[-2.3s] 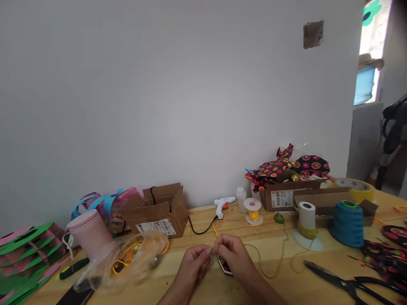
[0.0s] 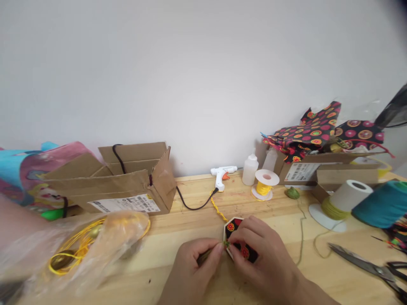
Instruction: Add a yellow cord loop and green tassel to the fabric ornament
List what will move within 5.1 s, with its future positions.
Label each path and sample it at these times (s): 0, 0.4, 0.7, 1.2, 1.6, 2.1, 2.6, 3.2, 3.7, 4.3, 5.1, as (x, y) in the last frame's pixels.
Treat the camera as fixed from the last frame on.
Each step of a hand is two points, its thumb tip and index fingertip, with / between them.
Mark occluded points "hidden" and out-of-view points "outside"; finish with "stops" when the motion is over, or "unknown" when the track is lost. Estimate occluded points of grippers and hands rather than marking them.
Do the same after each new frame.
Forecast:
left hand: (223, 245)/(227, 263) (223, 242)/(227, 260) (223, 242)/(227, 262) (219, 238)/(213, 263) (219, 237)/(214, 261) (222, 238)/(224, 257) (224, 238)/(221, 254) (228, 244)/(232, 264) (223, 240)/(228, 255) (224, 238)/(227, 263) (227, 250)/(225, 275)
right hand: (235, 243)/(230, 247) (237, 240)/(234, 249) (233, 242)/(229, 248) (236, 236)/(230, 231) (237, 250)/(232, 258) (230, 268)/(230, 279) (231, 239)/(227, 245) (237, 234)/(238, 249) (240, 237)/(234, 221) (232, 248)/(229, 252) (239, 235)/(241, 244)

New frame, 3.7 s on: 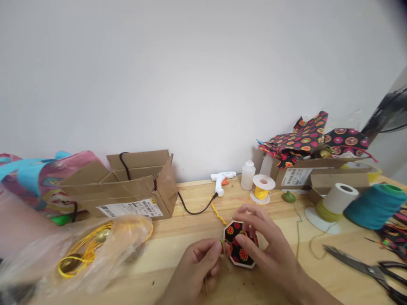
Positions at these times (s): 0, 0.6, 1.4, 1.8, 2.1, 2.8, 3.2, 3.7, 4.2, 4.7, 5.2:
green thread tassel: (222, 247) (224, 246) (224, 253) (222, 253) (219, 256) (207, 272) (208, 277) (210, 278) (206, 274) (208, 274) (221, 254)
left hand: (223, 241)/(227, 256) (224, 240)/(226, 263) (227, 250)/(225, 275) (225, 248)/(234, 267) (226, 249)/(234, 275) (219, 240)/(224, 256) (224, 245)/(228, 264) (226, 250)/(227, 275) (218, 239)/(224, 256) (219, 240)/(225, 257) (227, 247)/(228, 275)
right hand: (238, 239)/(233, 223) (232, 249)/(228, 253) (237, 237)/(240, 246) (230, 255)/(229, 261) (230, 256)/(229, 261) (228, 253)/(225, 258) (228, 256)/(223, 262) (231, 253)/(227, 261) (227, 260)/(219, 265) (228, 255)/(223, 265) (230, 250)/(226, 260)

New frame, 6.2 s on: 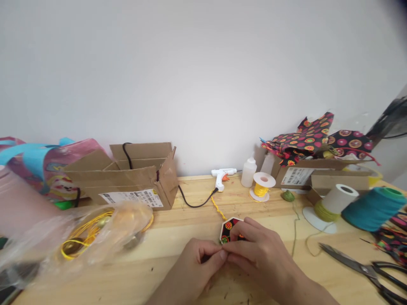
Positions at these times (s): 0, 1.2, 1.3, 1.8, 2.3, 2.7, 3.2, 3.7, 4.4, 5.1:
green thread tassel: (223, 244) (226, 257) (225, 258) (213, 247) (213, 246) (213, 249) (223, 253) (224, 251) (222, 238) (233, 255)
left hand: (228, 247)/(229, 276) (232, 262)/(236, 273) (229, 259)/(231, 277) (221, 236)/(223, 251) (223, 232)/(223, 248) (223, 236)/(219, 258) (235, 258)/(232, 279) (235, 258)/(232, 282) (221, 235)/(219, 261) (231, 259)/(224, 287)
right hand: (228, 248)/(226, 254) (228, 254)/(228, 262) (229, 259)/(225, 260) (226, 244)/(218, 243) (224, 244)/(224, 252) (227, 247)/(229, 258) (230, 247)/(227, 255) (234, 248)/(230, 254) (231, 247)/(232, 257) (232, 242)/(231, 253)

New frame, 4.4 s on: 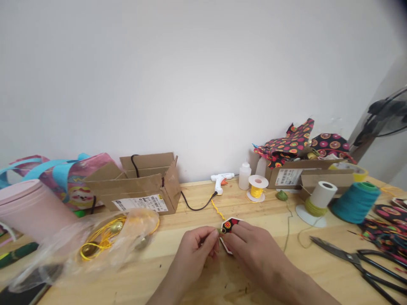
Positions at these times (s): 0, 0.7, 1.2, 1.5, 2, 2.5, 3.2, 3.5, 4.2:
green thread tassel: (221, 233) (230, 247) (222, 234) (223, 237) (226, 246) (227, 240) (226, 244) (230, 246) (224, 241)
left hand: (219, 230)/(218, 252) (229, 250)/(223, 272) (219, 234)/(216, 257) (221, 235)/(218, 258) (229, 247)/(230, 270) (224, 242)/(222, 264) (227, 245)/(227, 265) (228, 247)/(223, 269) (224, 244)/(224, 259)

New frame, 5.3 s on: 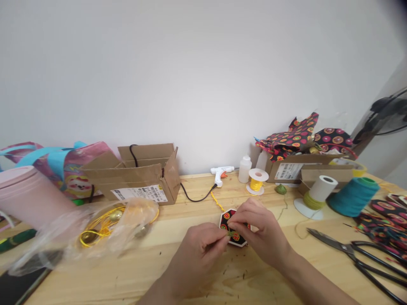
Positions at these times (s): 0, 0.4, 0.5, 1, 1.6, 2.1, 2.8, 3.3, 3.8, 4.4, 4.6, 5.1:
green thread tassel: (230, 235) (229, 233) (227, 229) (223, 224) (227, 227) (224, 227) (224, 231) (224, 229) (230, 235) (222, 232) (230, 235) (223, 225)
left hand: (228, 237)/(226, 256) (226, 235)/(226, 250) (224, 233)/(224, 245) (219, 227)/(224, 231) (224, 233)/(230, 238) (223, 228)/(223, 243) (225, 228)/(225, 246) (223, 227)/(224, 244) (228, 237)/(229, 252) (222, 234)/(225, 243) (227, 239)/(233, 247) (220, 231)/(225, 235)
right hand: (231, 221)/(229, 227) (229, 223)/(228, 232) (229, 223)/(228, 232) (226, 226)/(224, 233) (229, 225)/(229, 238) (230, 227)/(228, 237) (229, 239)/(228, 243) (229, 233)/(229, 243) (229, 223)/(230, 232) (229, 233)/(228, 238) (231, 222)/(231, 230) (225, 227)/(228, 240)

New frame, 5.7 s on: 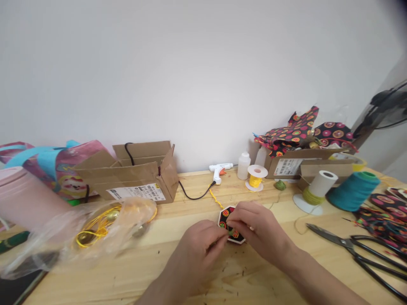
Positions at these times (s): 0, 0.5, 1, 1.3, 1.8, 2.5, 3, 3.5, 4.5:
green thread tassel: (228, 230) (221, 224) (222, 226) (221, 227) (222, 227) (225, 228) (223, 222) (227, 223) (221, 222)
left hand: (225, 236)/(229, 247) (218, 227)/(222, 231) (222, 228)/(227, 235) (220, 228)/(227, 228) (221, 228)/(225, 244) (222, 230)/(226, 247) (221, 224)/(223, 239) (227, 228)/(229, 233) (221, 223)/(221, 238)
right hand: (230, 221)/(229, 228) (225, 229)/(227, 242) (231, 229)/(223, 237) (231, 227)/(224, 236) (230, 230)/(226, 237) (226, 220)/(228, 229) (224, 224)/(220, 222) (226, 225)/(224, 230) (227, 225)/(222, 232)

